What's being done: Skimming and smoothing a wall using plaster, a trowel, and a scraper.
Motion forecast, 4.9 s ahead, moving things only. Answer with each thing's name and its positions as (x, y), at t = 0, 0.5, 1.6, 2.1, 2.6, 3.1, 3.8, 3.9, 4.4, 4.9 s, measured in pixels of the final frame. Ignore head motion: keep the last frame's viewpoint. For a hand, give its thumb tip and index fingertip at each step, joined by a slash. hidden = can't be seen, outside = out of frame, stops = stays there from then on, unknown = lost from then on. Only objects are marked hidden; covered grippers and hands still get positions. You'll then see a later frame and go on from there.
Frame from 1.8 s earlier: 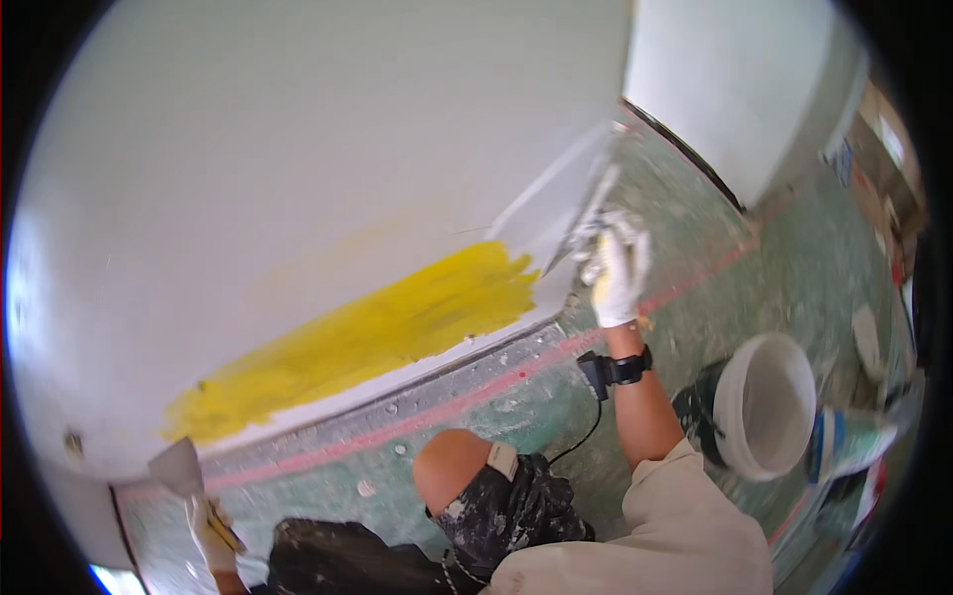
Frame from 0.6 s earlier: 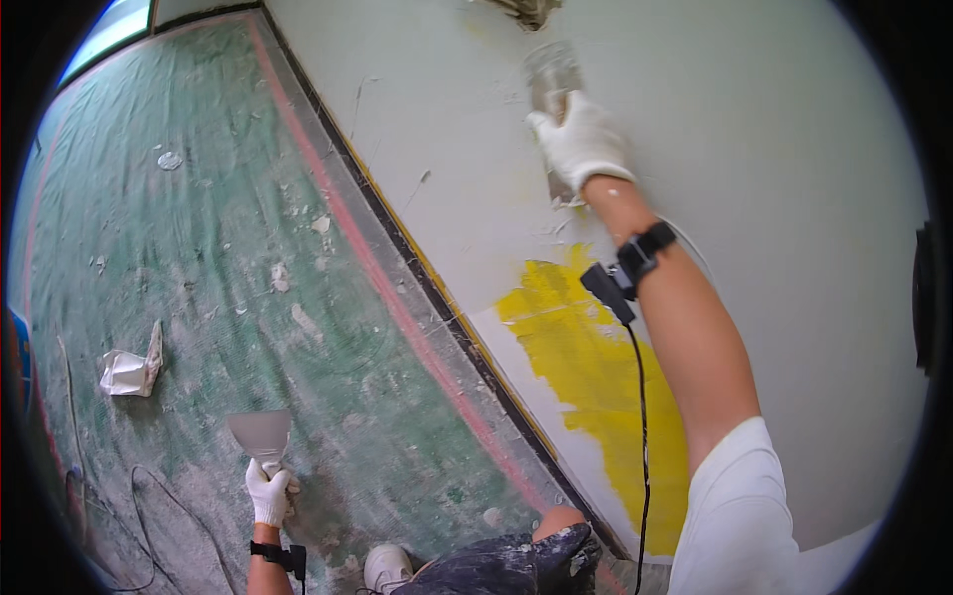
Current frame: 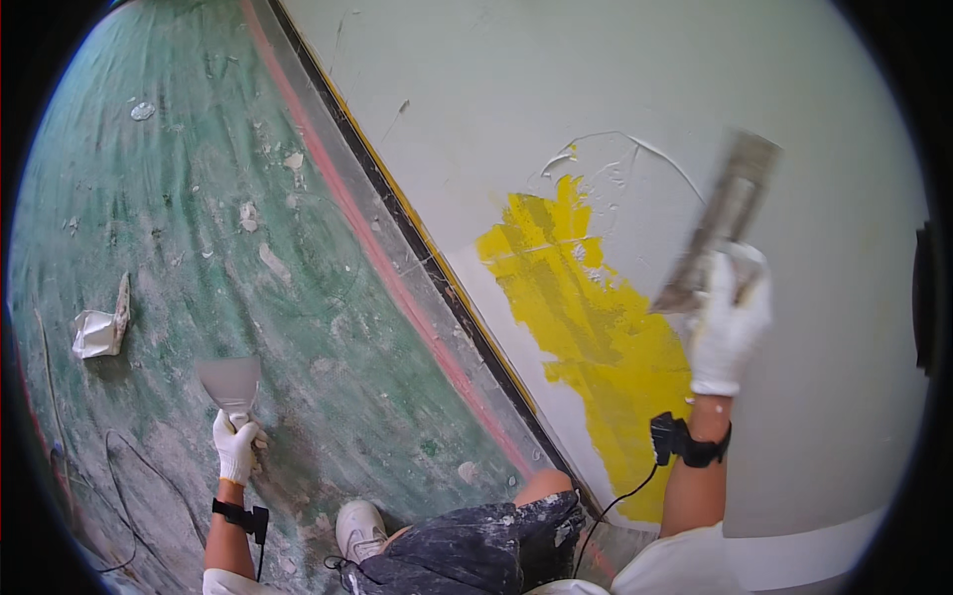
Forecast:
rectangular steel plastering trowel: (719, 223) (487, 162) (665, 578) outside outside outside outside outside outside (664, 579)
yellow-handled metal scraper: (234, 397) (214, 428) (684, 565) (676, 546) (686, 528) (659, 518) (639, 594) outside outside (692, 548)
left hand: (251, 425)/(247, 414) (238, 448)/(237, 443) (682, 578)/(661, 574) (667, 566)/(662, 553) (675, 553)/(664, 542) (650, 539)/(642, 527) (642, 593)/(636, 592) outside outside (678, 559)/(677, 555)
right hand: (691, 251)/(700, 246) (476, 197)/(497, 171) (668, 590)/(672, 583) outside outside outside outside outside outside (659, 586)/(663, 575)

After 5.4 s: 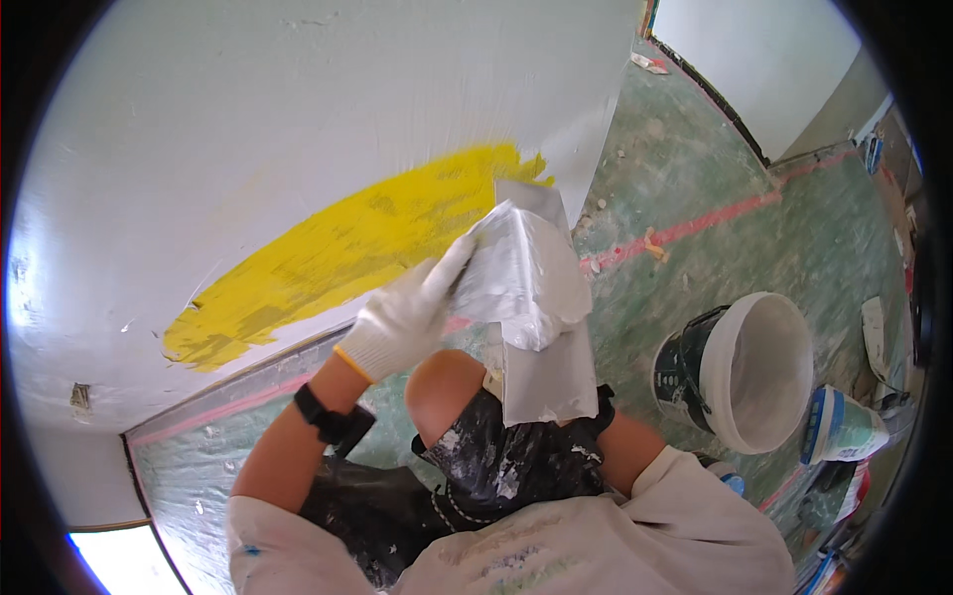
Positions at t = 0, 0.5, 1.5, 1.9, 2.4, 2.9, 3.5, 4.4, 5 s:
rectangular steel plastering trowel: (545, 335) (600, 194) (154, 387) (164, 371) (550, 132) (158, 241) (158, 408) (181, 401) (194, 497)
yellow-handled metal scraper: (499, 280) (239, 420) outside (288, 546) (220, 489) (254, 508) (252, 523) (172, 507) (183, 530)
left hand: (441, 303)/(463, 239) (250, 459)/(247, 443) outside (307, 564)/(309, 560) (237, 499)/(237, 496) (268, 523)/(270, 520) (257, 546)/(271, 534) (189, 531)/(191, 516) (179, 541)/(166, 509)
right hand: (553, 324)/(559, 295) (624, 197)/(619, 185) (171, 410)/(165, 396) (181, 390)/(181, 374) (595, 124)/(588, 118) (176, 276)/(176, 252) (165, 413)/(163, 407) (213, 433)/(201, 414) (205, 513)/(171, 492)

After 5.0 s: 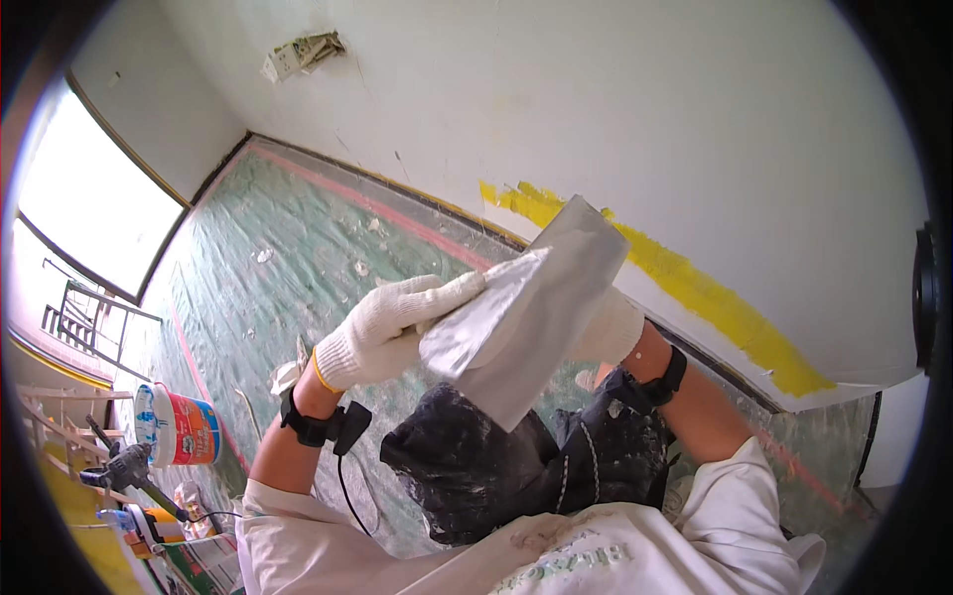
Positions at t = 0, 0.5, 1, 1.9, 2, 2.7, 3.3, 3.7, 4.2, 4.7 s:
rectangular steel plastering trowel: (539, 312) (511, 272) (518, 240) (558, 257) (557, 258) (584, 264) (652, 197) (668, 332) (675, 272) (828, 324)
yellow-handled metal scraper: (474, 315) (398, 315) (405, 344) (397, 340) (392, 342) (396, 355) (362, 376) (375, 371) (340, 370) (585, 344)
left hand: (447, 317)/(473, 279) (419, 336)/(419, 320) (419, 358)/(417, 357) (412, 354)/(410, 355) (410, 355)/(408, 355) (414, 369)/(412, 369) (382, 396)/(381, 394) (394, 393)/(392, 391) (361, 391)/(358, 390) (539, 366)/(529, 367)
right hand: (522, 330)/(508, 278) (493, 299)/(488, 273) (505, 262)/(507, 251) (540, 283)/(543, 274) (540, 282)/(543, 273) (575, 300)/(579, 290) (637, 244)/(637, 234) (635, 340)/(639, 331) (665, 314)/(667, 305) (844, 373)/(809, 369)

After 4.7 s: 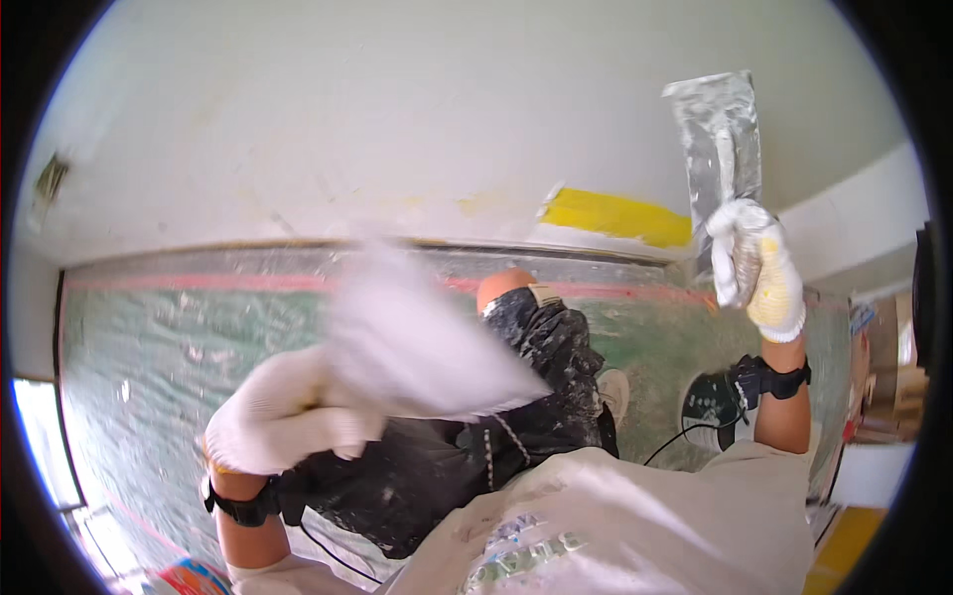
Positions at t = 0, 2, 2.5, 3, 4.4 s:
rectangular steel plastering trowel: (719, 167) (710, 435) (785, 416) (773, 368) (704, 311)
yellow-handled metal scraper: (410, 350) (747, 244) (764, 325) (774, 334) (672, 221)
left hand: (367, 416)/(362, 415) (765, 279)/(729, 289) (756, 323)/(748, 321) (765, 340)/(756, 334) (645, 240)/(664, 207)
right hand: (770, 216)/(714, 224) (705, 430)/(699, 434) (799, 427)/(792, 427) (780, 383)/(783, 369) (698, 308)/(704, 261)

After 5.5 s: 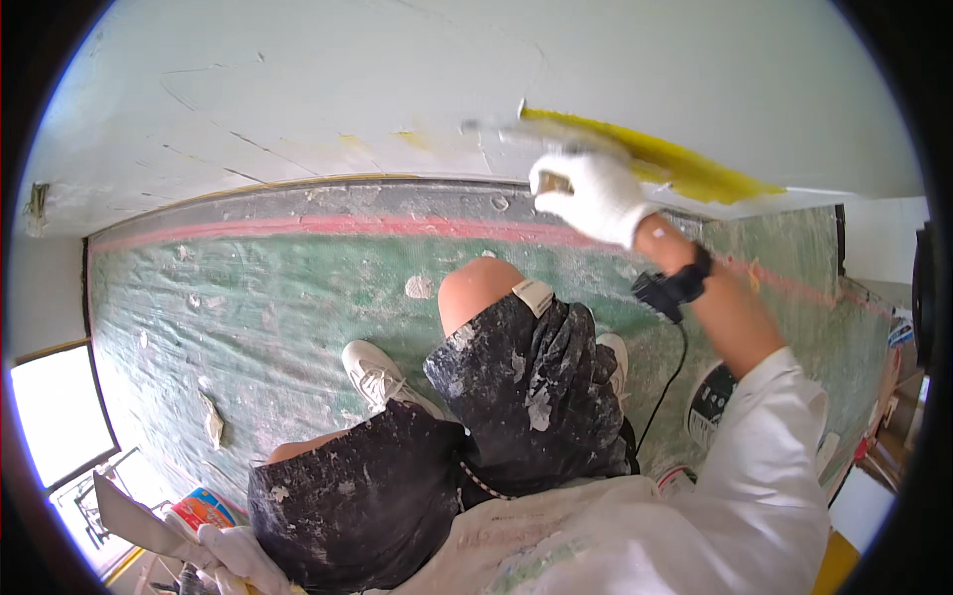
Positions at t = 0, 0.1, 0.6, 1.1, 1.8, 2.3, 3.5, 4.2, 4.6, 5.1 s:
rectangular steel plastering trowel: (551, 140) (594, 96) (609, 231) (678, 160) (644, 213) (751, 160) (748, 283) (821, 140) (770, 190) (756, 207)
yellow-handled metal scraper: (152, 528) (149, 530) (151, 521) (146, 455) (128, 404) (137, 383) (742, 277) (484, 204) (404, 232) (339, 205)
left hand: (219, 559)/(221, 546) (211, 551)/(216, 547) (209, 552)/(224, 560) (188, 477)/(212, 495) (180, 453)/(197, 462) (180, 423)/(202, 419) (704, 356)/(696, 334) (465, 295)/(450, 281) (415, 336)/(396, 331) (359, 345)/(331, 333)
right hand: (544, 199)/(545, 191) (555, 178)/(553, 163) (591, 256)/(594, 247) (651, 213)/(650, 200) (635, 241)/(636, 231) (747, 222)/(746, 208) (731, 349)/(723, 334) (790, 184)/(784, 172) (734, 217)/(728, 205) (728, 225)/(725, 224)

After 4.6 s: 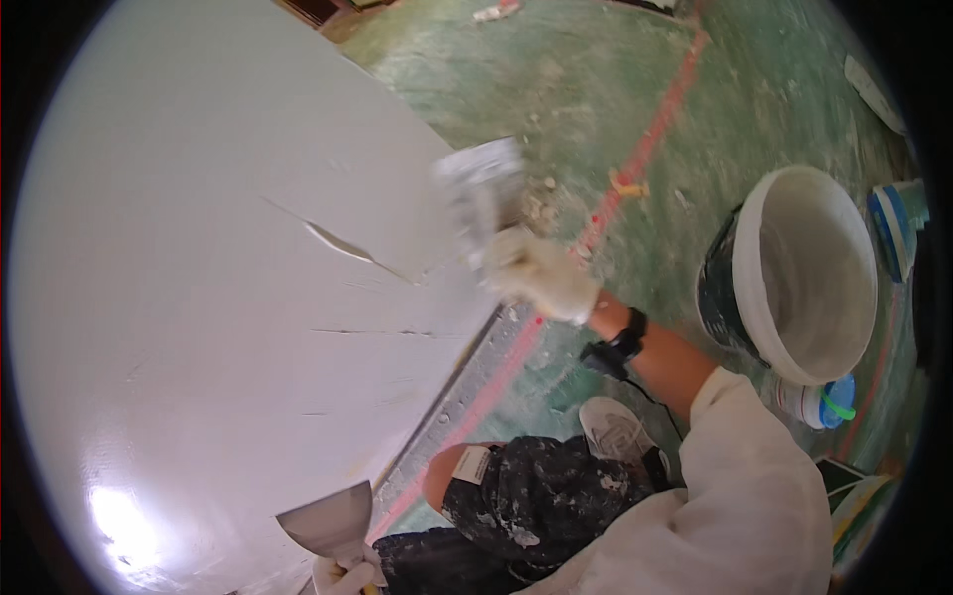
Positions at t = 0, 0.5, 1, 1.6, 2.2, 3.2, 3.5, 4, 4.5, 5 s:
rectangular steel plastering trowel: (484, 201) (533, 183) (508, 238) (583, 267) (551, 250) (396, 383) (341, 459) (344, 450) (452, 297) (368, 226)
yellow-handled metal scraper: (334, 533) (313, 538) (302, 538) (505, 469) (276, 568) outside outside outside outside outside
left hand: (367, 559)/(367, 559) (351, 571)/(351, 571) (350, 576)/(339, 572) (482, 506)/(468, 513) outside/(330, 589) outside outside outside outside outside
right hand: (492, 273)/(487, 266) (540, 232)/(540, 234) (527, 275)/(528, 269) (648, 260)/(618, 269) (570, 269)/(567, 259) (425, 408)/(410, 390) (370, 483)/(355, 470) (342, 450)/(339, 458) (485, 316)/(472, 307) (411, 248)/(394, 226)

